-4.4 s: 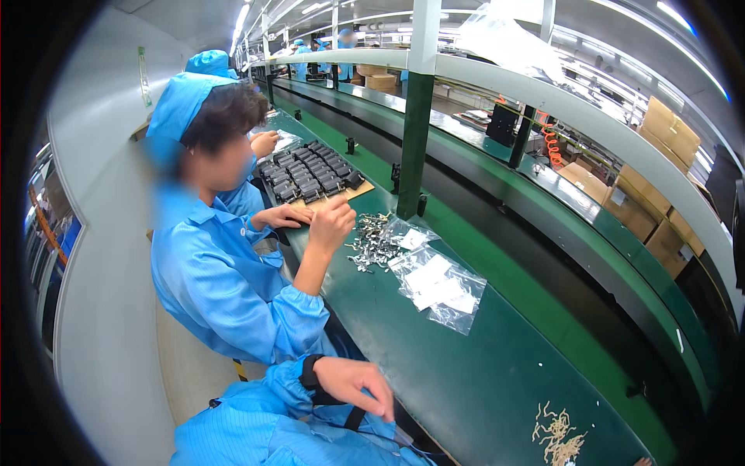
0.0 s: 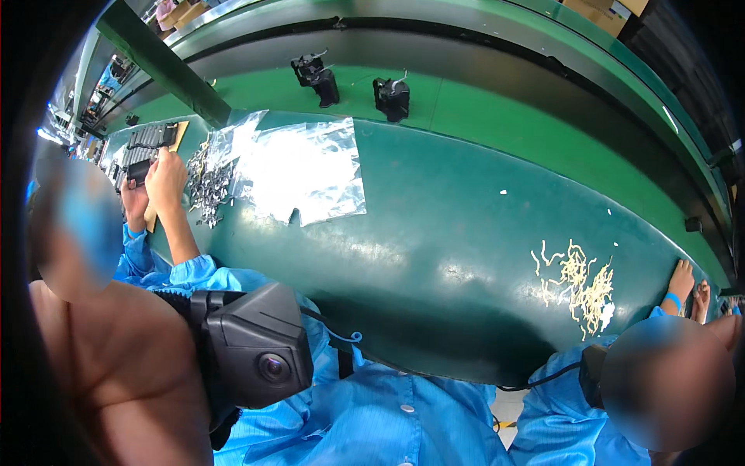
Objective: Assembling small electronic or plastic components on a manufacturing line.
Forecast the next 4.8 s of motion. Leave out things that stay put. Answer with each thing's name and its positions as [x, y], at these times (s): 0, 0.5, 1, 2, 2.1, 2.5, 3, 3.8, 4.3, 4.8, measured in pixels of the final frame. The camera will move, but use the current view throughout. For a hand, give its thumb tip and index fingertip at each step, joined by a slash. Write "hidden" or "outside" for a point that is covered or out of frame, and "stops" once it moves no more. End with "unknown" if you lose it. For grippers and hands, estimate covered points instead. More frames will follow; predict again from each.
black plastic component with wires: [392, 98] [392, 98] [392, 98] [502, 211] [497, 215] [520, 197] [521, 199] [505, 189] stops
left hand: [73, 247]/[78, 256] [396, 58]/[447, 69] [458, 169]/[457, 182] [462, 227]/[467, 215] [455, 227]/[463, 219] [461, 232]/[465, 212] [467, 258]/[471, 256] [469, 269]/[474, 253] [469, 262]/[473, 254] [464, 257]/[472, 249]

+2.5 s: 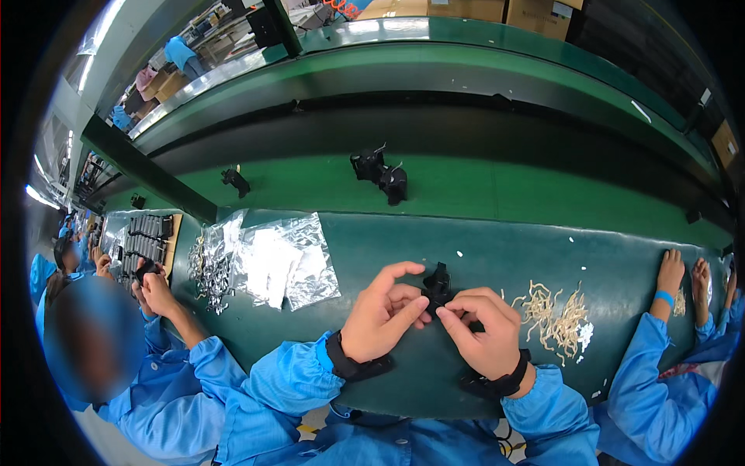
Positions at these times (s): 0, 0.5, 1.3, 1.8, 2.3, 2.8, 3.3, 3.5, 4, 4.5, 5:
black plastic component with wires: [436, 288] [434, 292] [420, 286] [420, 285] [421, 284] [403, 303] [356, 315] [378, 311] [378, 306] [377, 294] [378, 292]
left hand: [422, 300]/[424, 280] [429, 322]/[434, 318] [433, 330]/[435, 315] [429, 326]/[433, 317] [426, 321]/[432, 313] [431, 320]/[424, 307] [429, 321]/[433, 286] [431, 321]/[440, 292] [426, 324]/[436, 300] [432, 330]/[442, 299] [441, 332]/[445, 298]
right hand: [444, 312]/[452, 307] [442, 326]/[444, 313] [449, 315]/[448, 300] [444, 322]/[440, 310] [448, 320]/[447, 310] [478, 296]/[475, 294] [507, 318]/[505, 291] [458, 331]/[462, 313] [452, 331]/[455, 320] [461, 322]/[469, 306] [461, 324]/[472, 302]

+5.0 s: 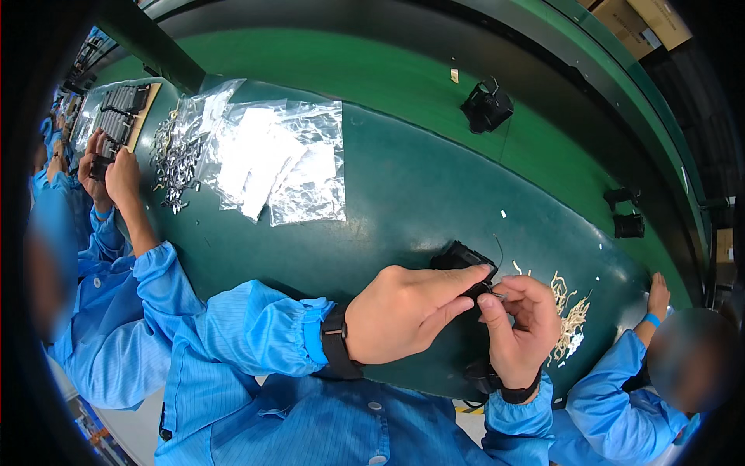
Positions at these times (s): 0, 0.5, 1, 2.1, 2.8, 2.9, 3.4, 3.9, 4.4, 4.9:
black plastic component with wires: [468, 268] [481, 273] [486, 279] [479, 284] stops
left hand: [466, 307]/[487, 269] [465, 302]/[491, 260] [466, 310]/[491, 270] [465, 316]/[480, 279] [460, 318]/[481, 282] [465, 319]/[486, 283] [464, 317]/[489, 283] [464, 318]/[487, 282] [463, 319]/[486, 280] [464, 320]/[492, 287]
right hand: [482, 300]/[504, 280] [494, 294]/[508, 277] [503, 298]/[513, 282] [440, 343]/[465, 339] [457, 353]/[473, 345] [452, 347]/[471, 341] [441, 361]/[471, 351] [449, 353]/[479, 346] [448, 358]/[477, 350] [435, 364]/[465, 358]

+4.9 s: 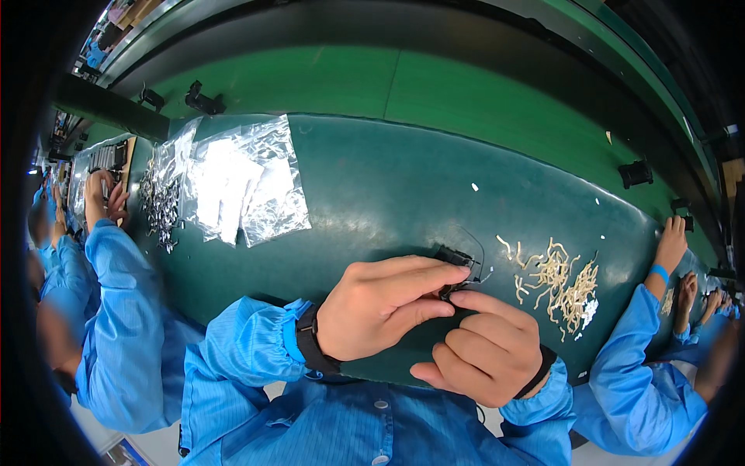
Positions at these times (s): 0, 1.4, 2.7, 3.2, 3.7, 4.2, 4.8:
black plastic component with wires: [455, 273] [422, 277] [462, 66] [517, 85] stops
black plastic component with wires: [204, 101] [204, 101] [204, 101] [204, 101] [367, 108] [382, 111] [395, 112]
left hand: [444, 312]/[466, 272] [430, 241]/[454, 210] [405, 188]/[420, 177] [419, 183]/[432, 174] [421, 172]/[433, 163] [419, 178]/[433, 164] [423, 184]/[432, 169]
right hand: [421, 360]/[451, 351] [448, 282]/[473, 227] [462, 76]/[484, 77] [502, 72]/[510, 64] [430, 115]/[432, 107] [425, 128]/[429, 106] [422, 126]/[425, 108]

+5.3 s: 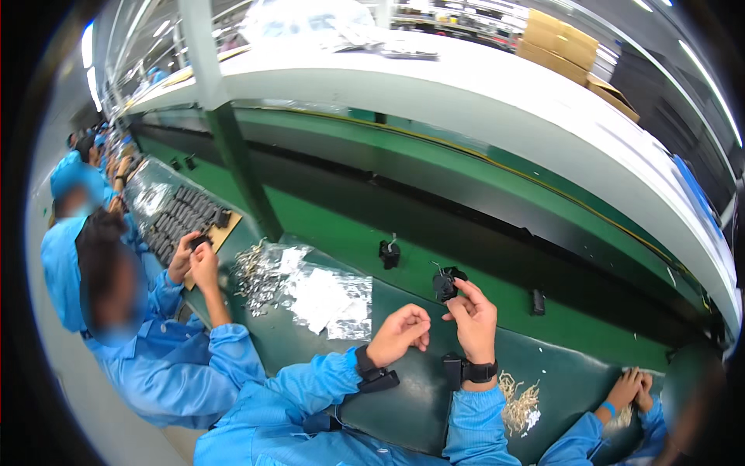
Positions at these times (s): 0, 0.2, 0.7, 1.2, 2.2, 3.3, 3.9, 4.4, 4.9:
black plastic component with wires: [448, 284] [466, 295] [478, 300] [478, 325] [467, 302] [452, 274] [494, 275] [494, 275] [503, 278]
black plastic component with wires: [389, 253] [389, 253] [389, 253] [389, 253] [389, 253] [490, 300] [482, 291] [442, 282] [466, 291]
left hand: [426, 326]/[427, 324] [431, 322]/[434, 308] [462, 331]/[458, 297] [458, 348]/[453, 312] [463, 343]/[459, 306] [442, 290]/[444, 266] [436, 285]/[435, 267] [449, 297]/[445, 267] [441, 292]/[437, 269]
right hand: [452, 301]/[457, 281] [466, 315]/[472, 291] [478, 326]/[488, 298] [502, 325]/[479, 335] [483, 340]/[482, 329] [485, 306]/[506, 291] [480, 298]/[493, 288] [457, 298]/[461, 286] [480, 305]/[486, 285]

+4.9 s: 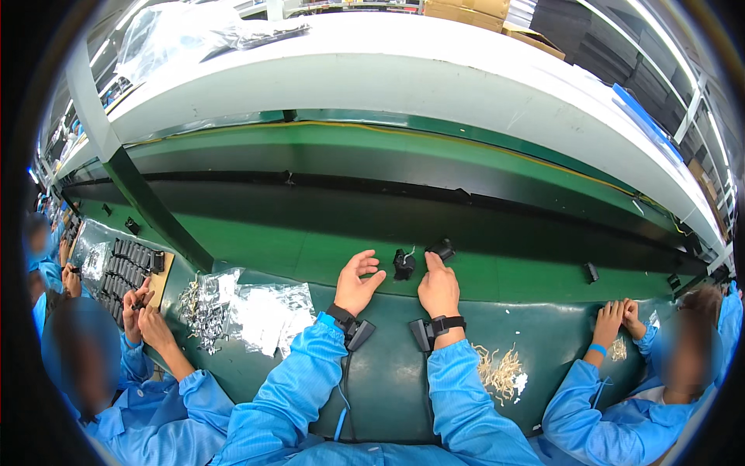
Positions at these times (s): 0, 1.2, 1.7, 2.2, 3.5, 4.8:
black plastic component with wires: [440, 249] [545, 287] stops
left hand: [384, 275]/[374, 252] [361, 271]/[367, 257] [363, 265]/[367, 255] [364, 266]/[368, 257] [356, 254]/[357, 247] [367, 272]/[369, 264]
right hand: [429, 277]/[431, 255] [371, 277]/[369, 277] [373, 275]/[370, 276] [371, 283]/[369, 271] [368, 284]/[365, 272] [375, 285]/[372, 278]

